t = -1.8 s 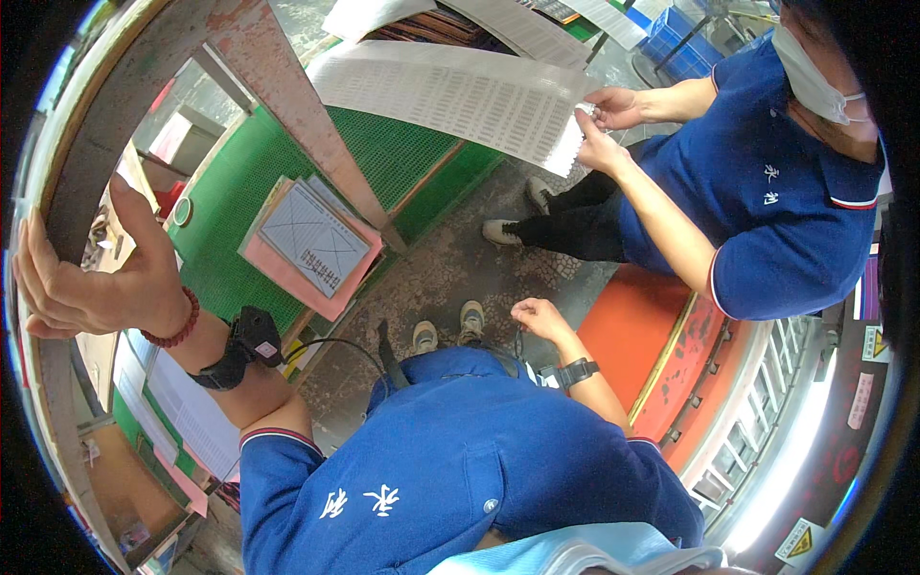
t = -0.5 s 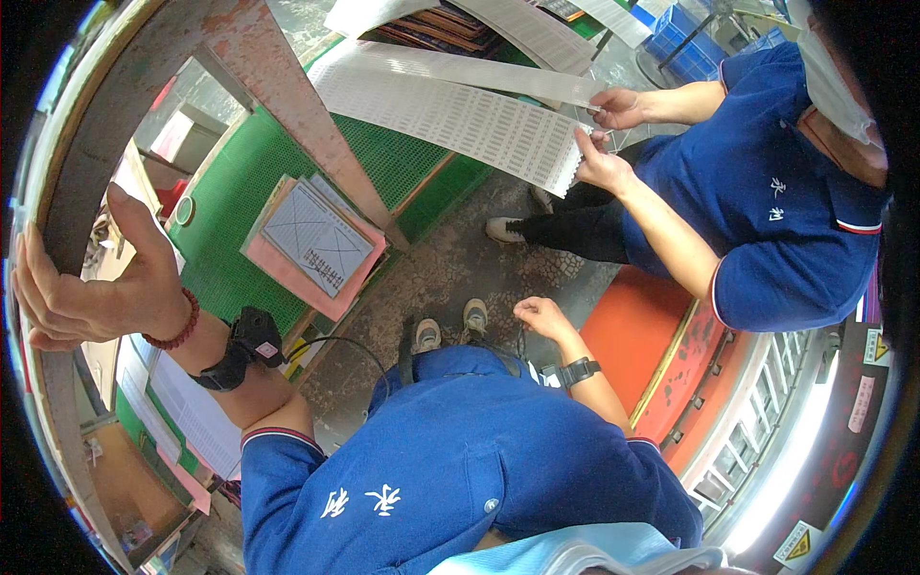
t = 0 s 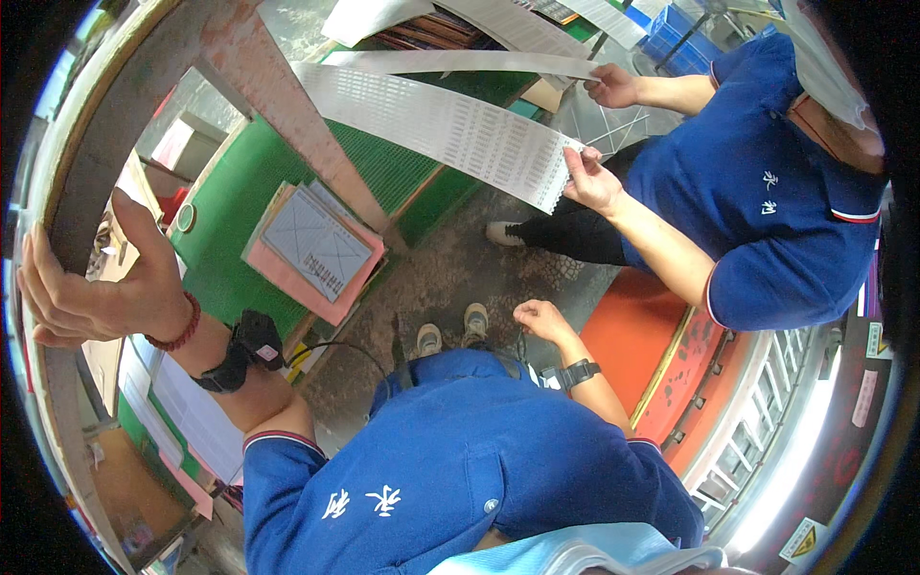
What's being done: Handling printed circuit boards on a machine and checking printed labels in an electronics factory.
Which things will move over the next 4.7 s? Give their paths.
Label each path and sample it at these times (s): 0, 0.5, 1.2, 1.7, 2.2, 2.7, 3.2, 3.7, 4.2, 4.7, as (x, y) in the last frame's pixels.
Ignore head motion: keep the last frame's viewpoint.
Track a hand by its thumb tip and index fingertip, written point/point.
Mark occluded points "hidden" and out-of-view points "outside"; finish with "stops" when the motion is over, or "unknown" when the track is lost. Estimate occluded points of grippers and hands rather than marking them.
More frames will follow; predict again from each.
left hand: (112, 187)/(46, 226) (108, 193)/(36, 230) (116, 182)/(46, 220) (115, 191)/(45, 224) (114, 192)/(47, 220) (118, 175)/(42, 220) (114, 175)/(49, 215) (243, 121)/(139, 82) (768, 456)/(782, 450) (758, 460)/(753, 460)
right hand: (517, 315)/(517, 314) (516, 312)/(519, 313) (530, 315)/(528, 314) (543, 208)/(555, 163) (519, 89)/(513, 88) (571, 242)/(563, 237) (582, 255)/(574, 251) (612, 290)/(609, 284) (619, 411)/(621, 412) (619, 411)/(620, 419)

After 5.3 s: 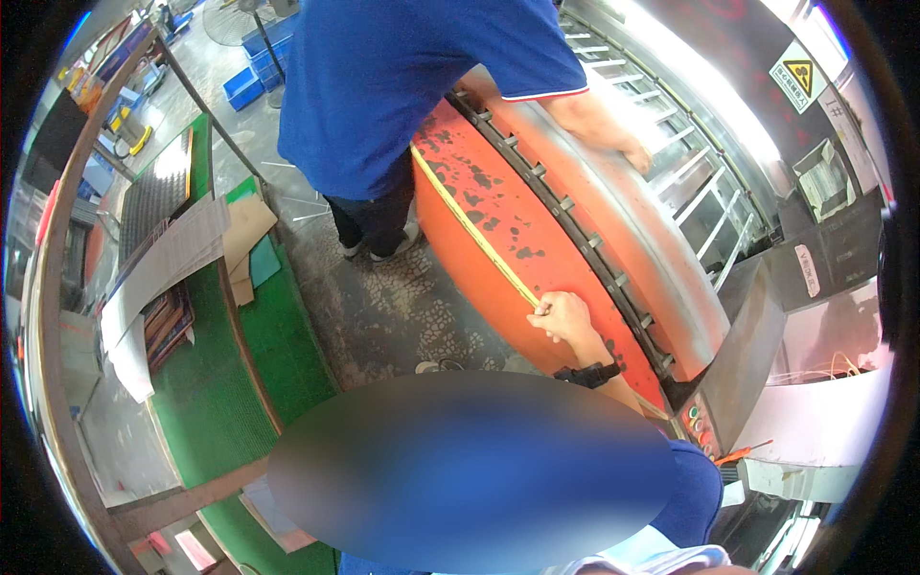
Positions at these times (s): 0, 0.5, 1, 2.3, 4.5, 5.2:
right hand: (533, 320)/(543, 320) (530, 302)/(536, 299) (406, 345)/(399, 329) (395, 359)/(387, 341) (504, 296)/(510, 275) (356, 355)/(348, 348)

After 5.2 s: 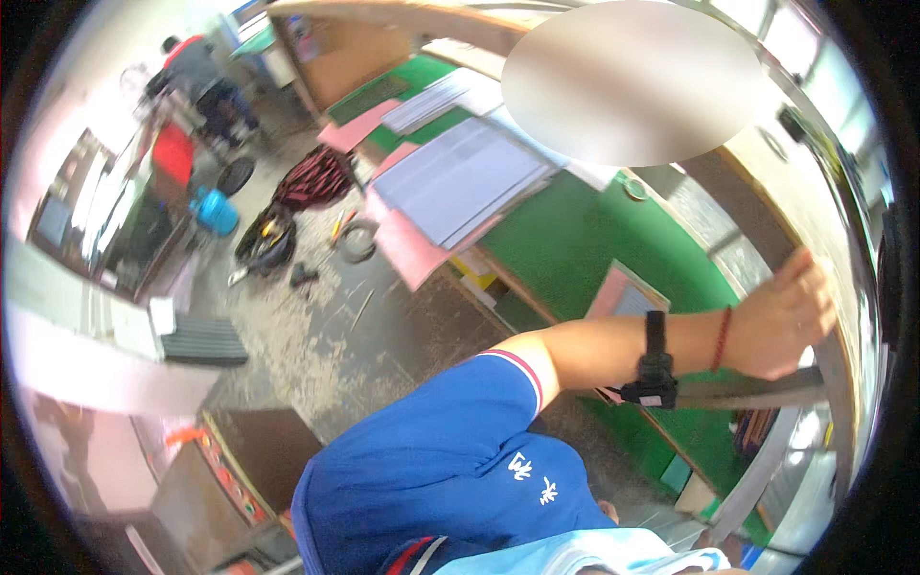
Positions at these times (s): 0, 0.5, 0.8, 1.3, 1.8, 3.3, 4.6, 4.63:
left hand: (795, 357)/(829, 309) (786, 369)/(814, 330) (795, 342)/(826, 302) (800, 341)/(832, 316) (806, 329)/(832, 307) (809, 335)/(833, 300) (810, 340)/(836, 310) (809, 341)/(835, 311)
right hand: (613, 507)/(620, 505) (569, 483)/(582, 476) (560, 492)/(574, 490) (552, 521)/(563, 523) (550, 529)/(560, 533) stops

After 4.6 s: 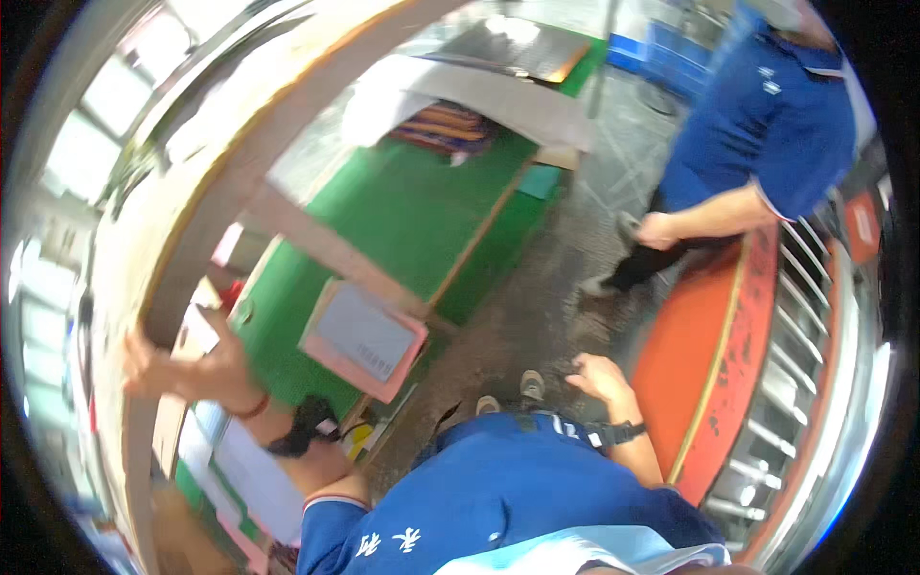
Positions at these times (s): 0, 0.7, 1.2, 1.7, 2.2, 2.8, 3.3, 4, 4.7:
left hand: (188, 297)/(133, 317) (207, 303)/(143, 309) (205, 326)/(150, 330) (191, 341)/(131, 357) (195, 333)/(134, 341) (188, 309)/(136, 324) (188, 308)/(134, 324) (183, 309)/(133, 327) (179, 309)/(130, 325)
right hand: (573, 381)/(579, 364) (559, 361)/(563, 341) (545, 356)/(548, 336) (585, 361)/(591, 346) (574, 348)/(580, 334) (581, 376)/(591, 361) (577, 383)/(587, 368) stops

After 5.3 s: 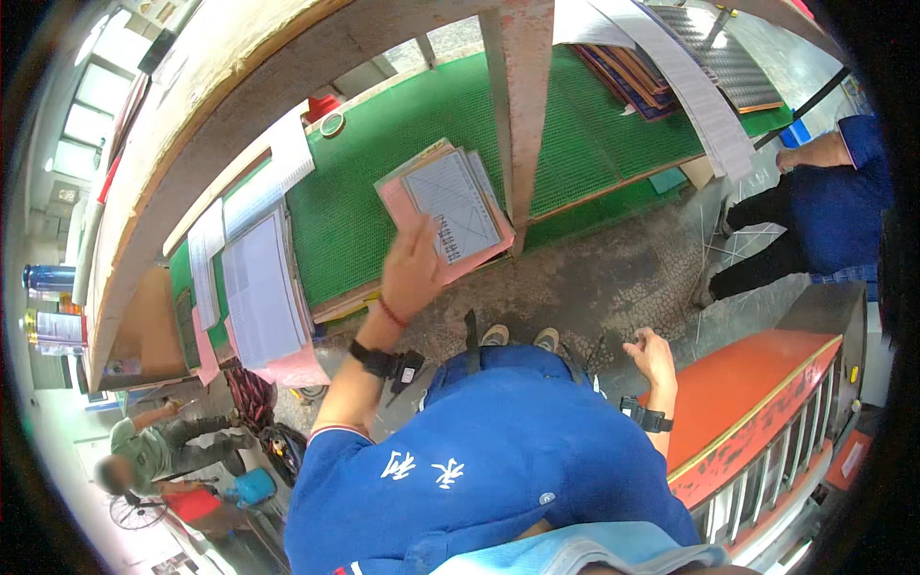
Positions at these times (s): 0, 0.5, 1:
left hand: (438, 261)/(433, 232) (431, 269)/(445, 269) (429, 262)/(427, 254)
right hand: (630, 348)/(641, 335) (627, 348)/(639, 333) (640, 375)/(652, 366)

